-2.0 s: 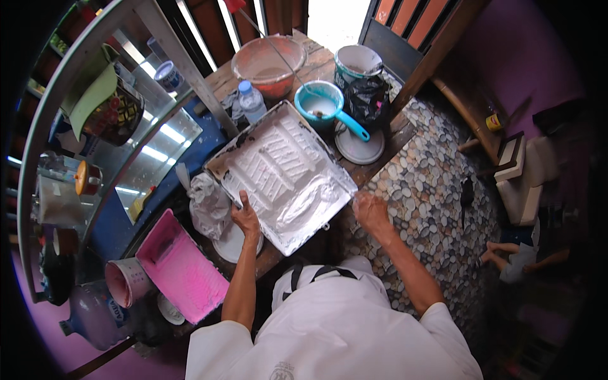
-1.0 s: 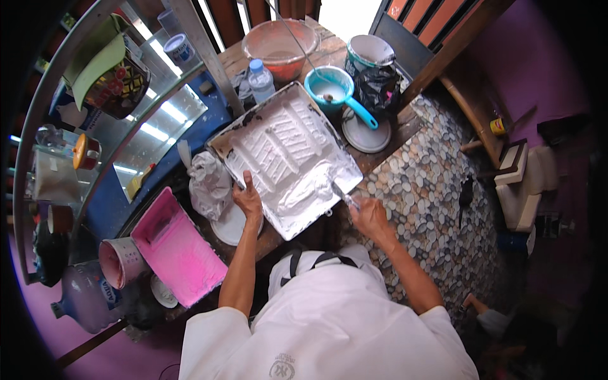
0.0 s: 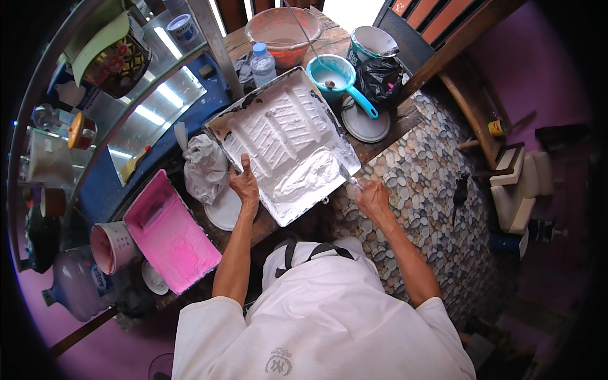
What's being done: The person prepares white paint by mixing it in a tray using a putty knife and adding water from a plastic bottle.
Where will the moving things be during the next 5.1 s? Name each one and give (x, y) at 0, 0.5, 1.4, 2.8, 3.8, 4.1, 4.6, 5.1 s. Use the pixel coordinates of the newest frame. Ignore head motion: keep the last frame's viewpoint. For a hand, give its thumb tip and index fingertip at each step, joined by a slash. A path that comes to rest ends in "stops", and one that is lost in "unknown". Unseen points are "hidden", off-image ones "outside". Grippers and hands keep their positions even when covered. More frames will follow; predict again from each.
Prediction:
metal putty knife: (351, 179) (323, 198) (295, 211) (340, 180) (354, 174) (359, 159) stops
left hand: (245, 156)/(241, 165) (245, 155)/(243, 164) (247, 155)/(244, 163) (246, 155)/(243, 160) (240, 159)/(239, 175) (239, 162)/(237, 179) stops
right hand: (358, 187)/(360, 184) (333, 211)/(335, 207) (313, 217)/(314, 216) (353, 196)/(352, 188) (368, 192)/(363, 180) (377, 164)/(369, 157) (360, 127)/(367, 112) (322, 86)/(352, 73)

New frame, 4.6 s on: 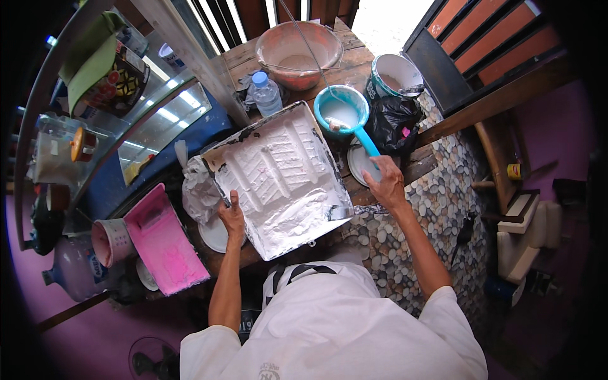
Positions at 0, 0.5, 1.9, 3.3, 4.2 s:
teal plastic scoop: (342, 111) (341, 109) (345, 113) (351, 130) (351, 140)
paint brush: (335, 125) (335, 125) (363, 118) (370, 138) (372, 148)
long roller rod with red handle: (299, 32) (299, 32) (299, 32) (293, 30) (280, 34)
left hand: (234, 192)/(231, 204) (236, 191)/(233, 206) (238, 190)/(234, 202) (241, 180)/(232, 185) (318, 98)/(318, 90)
right hand: (362, 175)/(373, 158) (329, 123)/(365, 110) (360, 115)/(369, 121) (371, 134)/(375, 139) (371, 144)/(374, 150)

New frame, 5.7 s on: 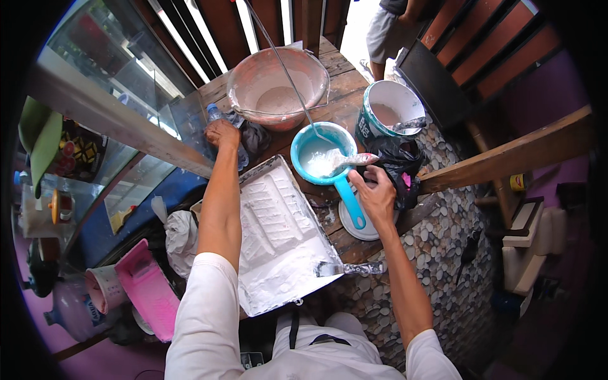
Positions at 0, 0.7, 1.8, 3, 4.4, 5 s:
small clear plastic water bottle: (229, 139) (219, 125) (313, 362) (324, 317) (329, 304) (316, 309)
blue bottle cap: (213, 109) (207, 96) outside (253, 344) (250, 332) (278, 330)
left hand: (231, 129)/(219, 128) (239, 133)/(209, 133) (292, 367)/(301, 354) (265, 327)/(260, 313) (259, 327)/(255, 316) (285, 323)/(283, 311)
right hand: (352, 173)/(369, 171) (380, 276)/(381, 274) (320, 351)/(327, 330) (333, 331)/(336, 306) (339, 324)/(346, 298) (325, 328)/(327, 304)

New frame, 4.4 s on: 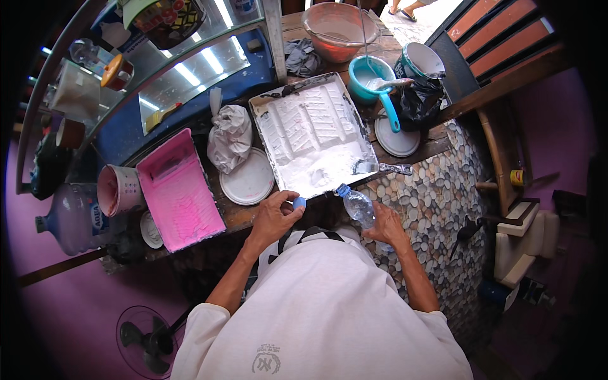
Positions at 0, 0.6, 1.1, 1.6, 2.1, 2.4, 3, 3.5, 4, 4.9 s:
metal putty knife: (381, 167) (381, 167) (381, 167) (381, 167) (381, 167) (381, 167) (381, 167) (381, 167) (374, 168) (359, 175)
small clear plastic water bottle: (359, 208) (349, 207) (343, 199) (338, 201) (343, 211) (345, 177) (312, 51) (307, 63) (298, 57) (298, 57)
blue bottle cap: (298, 202) (333, 191) (326, 188) (319, 191) (319, 195) (332, 155) (309, 27) (302, 32) (296, 37) (296, 37)
left hand: (301, 207)/(297, 198) (335, 193)/(330, 187) (329, 178)/(307, 190) (321, 184)/(300, 184) (323, 212)/(330, 187) (356, 169)/(347, 153) (323, 32)/(308, 27) (311, 42)/(300, 31) (258, 130)/(246, 134) (259, 126)/(269, 139)
right hand: (367, 229)/(375, 204) (356, 227)/(361, 200) (349, 217)/(357, 192) (344, 219)/(350, 193) (350, 234)/(345, 202) (343, 202)/(350, 165) (381, 211)/(390, 198) (383, 207)/(390, 197) (387, 176)/(393, 161) (366, 190)/(370, 185)

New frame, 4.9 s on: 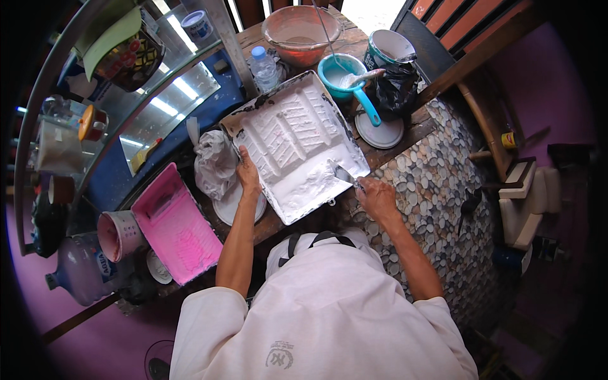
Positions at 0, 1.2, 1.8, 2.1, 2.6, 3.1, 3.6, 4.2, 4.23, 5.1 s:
metal putty knife: (348, 177) (338, 176) (359, 162) (362, 163) (367, 163) (364, 174) (347, 190) (319, 208) (317, 208) (341, 192)
left hand: (241, 148)/(254, 157) (250, 149)/(261, 146) (259, 153)/(264, 150) (259, 153)/(264, 150) (259, 153)/(265, 151) (257, 152)/(262, 150) (257, 152)/(265, 148) (254, 151)/(265, 145) stops
right hand: (359, 190)/(361, 184) (357, 188)/(356, 184) (373, 180)/(371, 174) (377, 178)/(375, 172) (383, 176)/(381, 166) (375, 182)/(377, 174) (358, 198)/(360, 191) (329, 216)/(332, 213) (328, 216)/(331, 214) (352, 197)/(349, 200)

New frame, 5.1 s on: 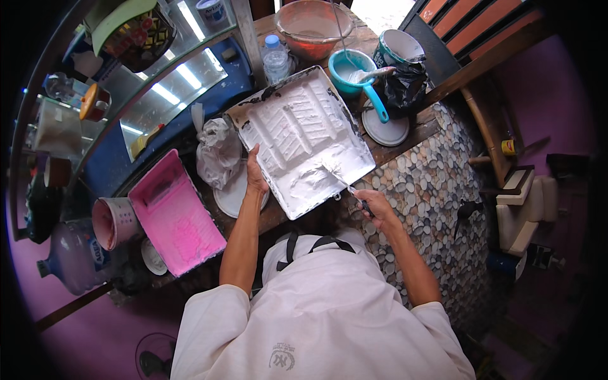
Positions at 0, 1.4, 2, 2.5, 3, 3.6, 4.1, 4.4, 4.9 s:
metal putty knife: (346, 186) (343, 172) (341, 168) (340, 158) (310, 181) (342, 178) (358, 178) (351, 188) (317, 210)
right hand: (356, 192)/(352, 195) (361, 182)/(359, 180) (363, 180)/(356, 171) (359, 176)/(358, 172) (328, 198)/(330, 195) (364, 188)/(359, 181) (371, 187)/(370, 179) (359, 196)/(361, 187) (329, 217)/(330, 216)

